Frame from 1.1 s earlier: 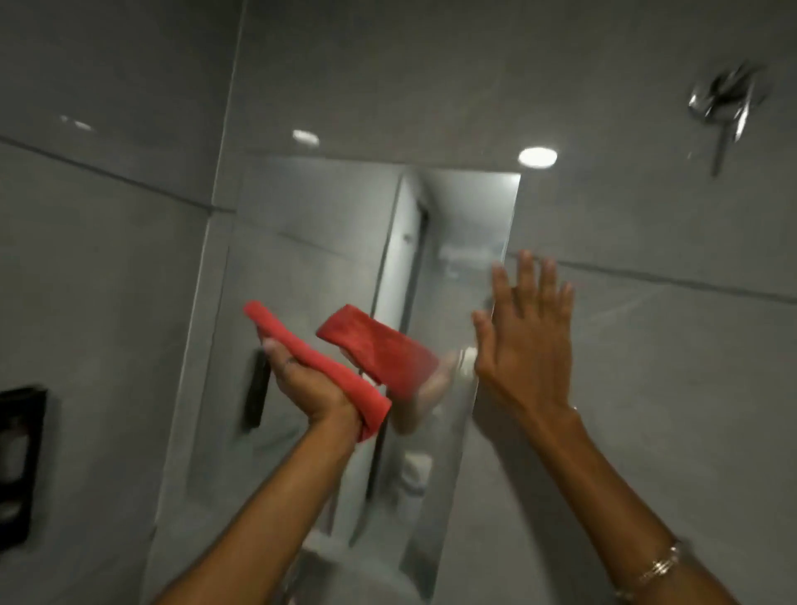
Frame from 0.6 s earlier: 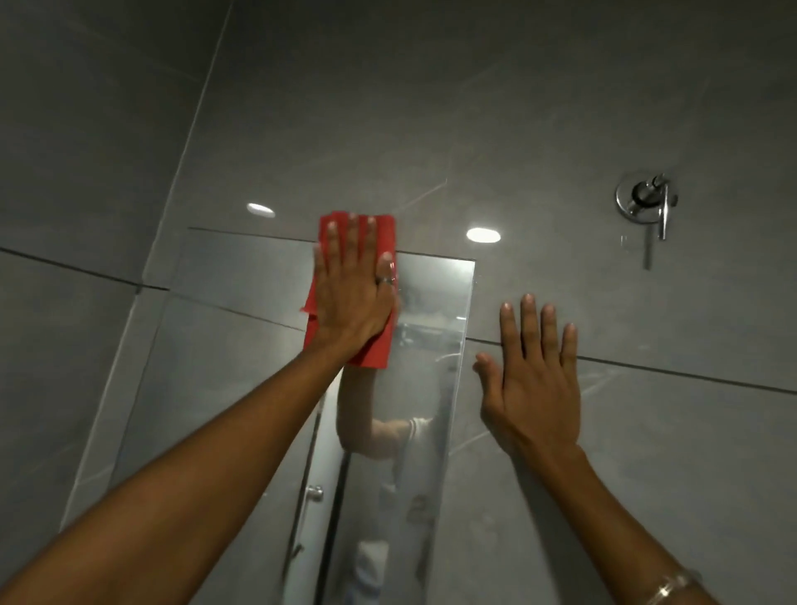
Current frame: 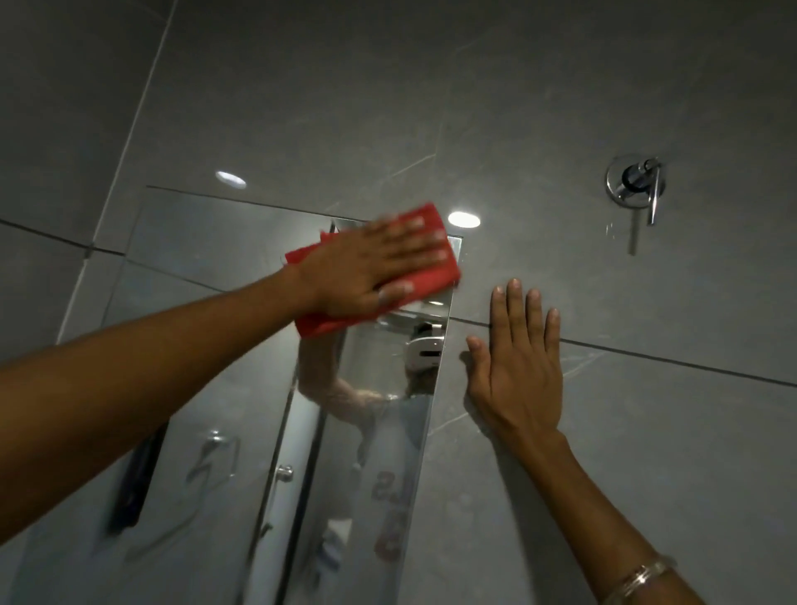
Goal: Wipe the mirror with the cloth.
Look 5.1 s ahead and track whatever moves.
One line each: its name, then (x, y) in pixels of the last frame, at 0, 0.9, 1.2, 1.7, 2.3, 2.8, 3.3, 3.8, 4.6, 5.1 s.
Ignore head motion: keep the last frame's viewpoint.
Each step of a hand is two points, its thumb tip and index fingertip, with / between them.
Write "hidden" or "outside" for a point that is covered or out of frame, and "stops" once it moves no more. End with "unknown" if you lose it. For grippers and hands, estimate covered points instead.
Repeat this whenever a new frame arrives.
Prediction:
red cloth: (374, 269) (375, 278) (389, 272) (342, 553) outside (414, 282) (371, 282) (221, 259) (93, 450) (44, 599)
left hand: (413, 289)/(440, 246) (412, 303)/(450, 268) (429, 297)/(457, 254) outside/(411, 562) outside (460, 297)/(469, 243) (411, 272)/(403, 216) (247, 228)/(227, 187) (103, 413)/(78, 384) (37, 566)/outside
right hand: (477, 332)/(506, 289) (462, 386)/(496, 340) (458, 408)/(493, 361) (419, 537)/(442, 474) (448, 499)/(459, 438) (493, 333)/(512, 287) (469, 322)/(492, 274) (348, 298)/(362, 247) (296, 415)/(311, 355) (307, 505)/(319, 435)

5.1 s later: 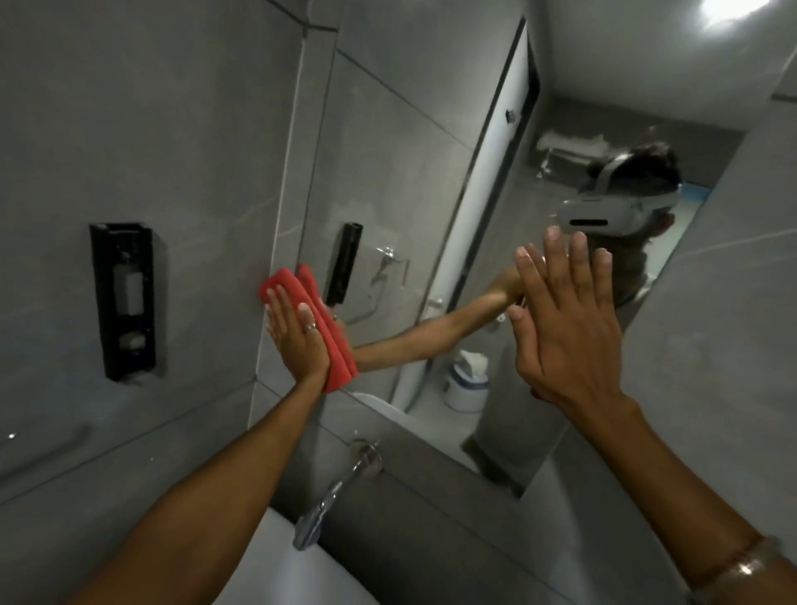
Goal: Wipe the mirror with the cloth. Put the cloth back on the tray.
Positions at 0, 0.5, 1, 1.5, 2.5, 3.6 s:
red cloth: (306, 328) (489, 438) (485, 275) (526, 359) (621, 257) outside
left hand: (301, 305)/(276, 291) (517, 431)/(492, 385) (517, 295)/(539, 234) (559, 395)/(582, 342) (643, 298)/(710, 263) outside
right hand: (517, 302)/(536, 240) (663, 337)/(707, 281) (665, 342)/(710, 280) (699, 343)/(729, 293) outside outside

